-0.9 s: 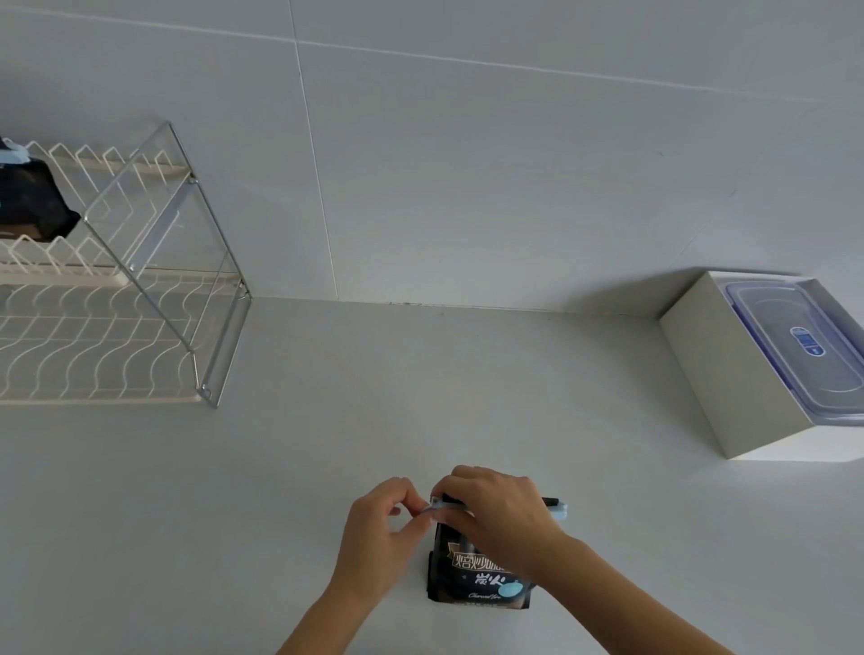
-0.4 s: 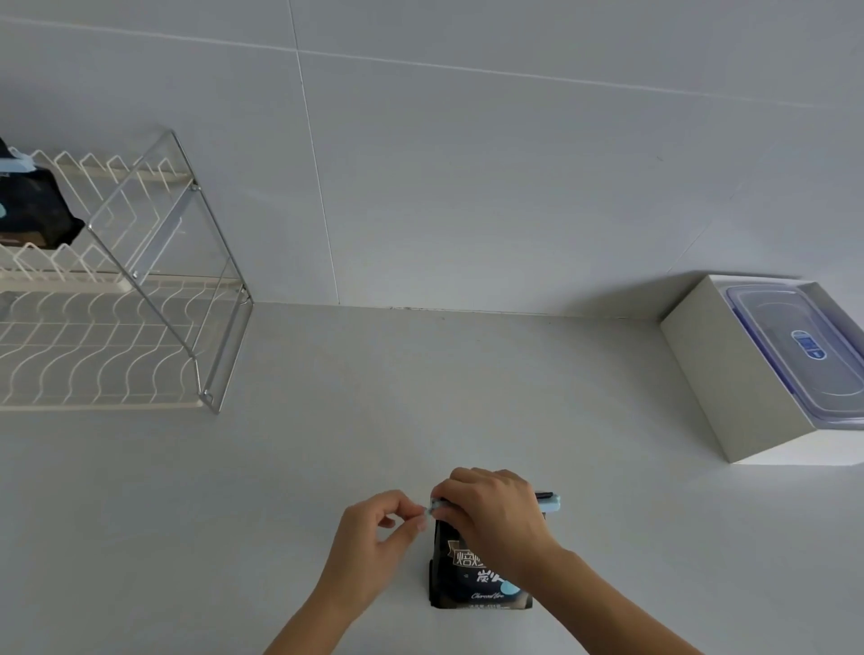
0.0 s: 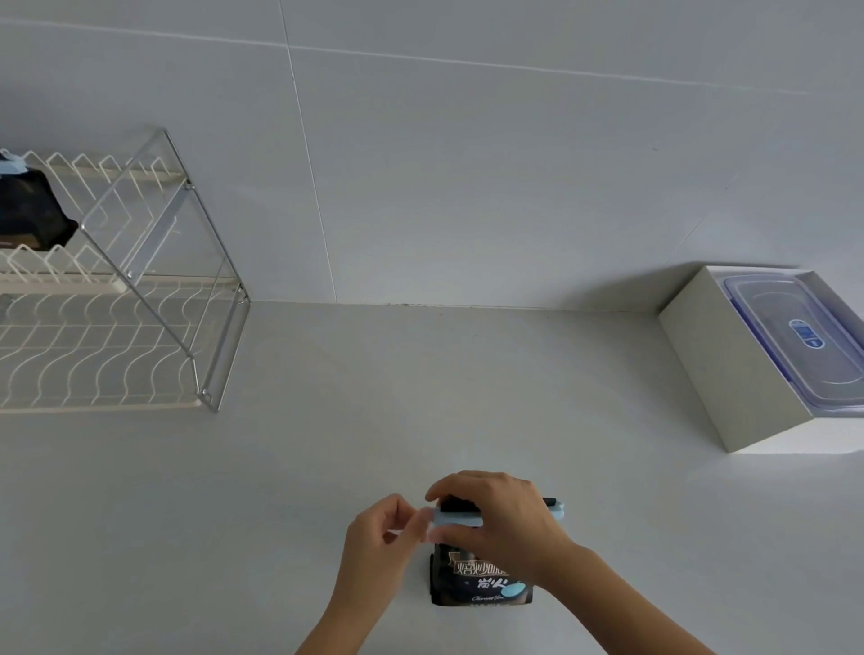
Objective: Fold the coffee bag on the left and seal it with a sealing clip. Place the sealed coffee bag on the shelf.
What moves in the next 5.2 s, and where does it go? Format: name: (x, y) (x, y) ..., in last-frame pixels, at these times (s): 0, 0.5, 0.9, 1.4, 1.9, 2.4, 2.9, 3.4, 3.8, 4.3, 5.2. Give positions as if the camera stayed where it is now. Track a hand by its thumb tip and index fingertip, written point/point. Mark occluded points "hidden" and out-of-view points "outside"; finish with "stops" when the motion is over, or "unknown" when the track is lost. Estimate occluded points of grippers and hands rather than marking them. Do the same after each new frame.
black coffee bag: (482, 559) (476, 551) (467, 515) (464, 515) (495, 493) (505, 516) (496, 515) (478, 507) (483, 512) (446, 485) outside
light blue sealing clip: (489, 516) (501, 510) (485, 495) (486, 499) (495, 469) (498, 496) (493, 496) (479, 485) (461, 471) (441, 455) outside
left hand: (435, 507)/(423, 536) (445, 497)/(447, 514) (428, 477)/(431, 498) (436, 474)/(433, 498) (487, 464)/(488, 443) (530, 500)/(511, 493) (520, 476)/(484, 491) (508, 488)/(482, 474) (510, 485)/(473, 493) (418, 487)/(396, 444) outside
right hand: (423, 527)/(429, 495) (445, 495)/(457, 504) (434, 482)/(440, 487) (436, 483)/(444, 497) (533, 481)/(536, 467) (529, 497)/(524, 486) (518, 480)/(508, 476) (508, 475)/(502, 463) (510, 486)/(503, 481) (465, 497)/(480, 440) outside

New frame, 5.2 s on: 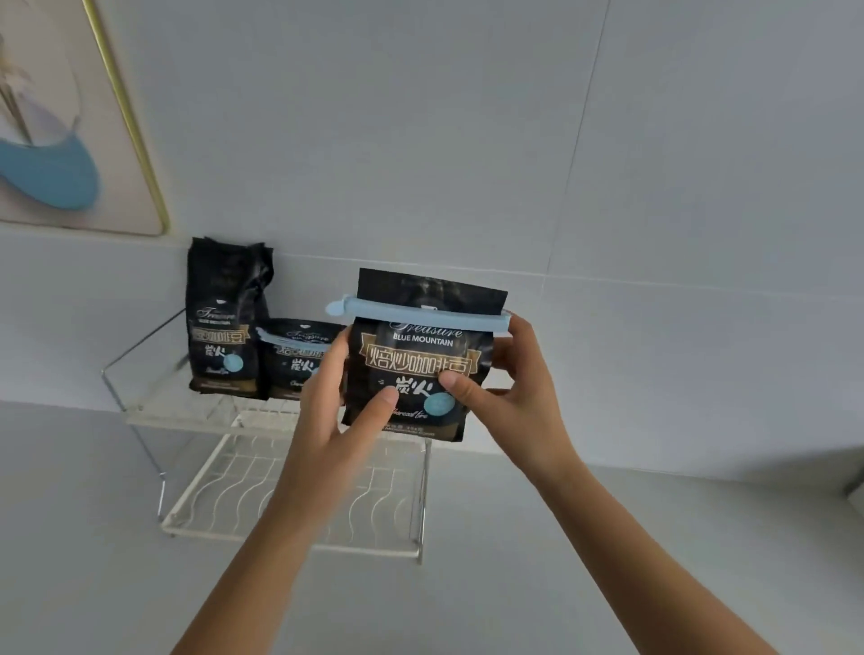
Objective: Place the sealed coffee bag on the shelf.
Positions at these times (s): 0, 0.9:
black coffee bag: (421, 358) (387, 364)
light blue sealing clip: (420, 316) (387, 335)
left hand: (396, 391)/(363, 322) (377, 366)/(368, 340)
right hand: (440, 378)/(480, 319) (412, 344)/(424, 329)

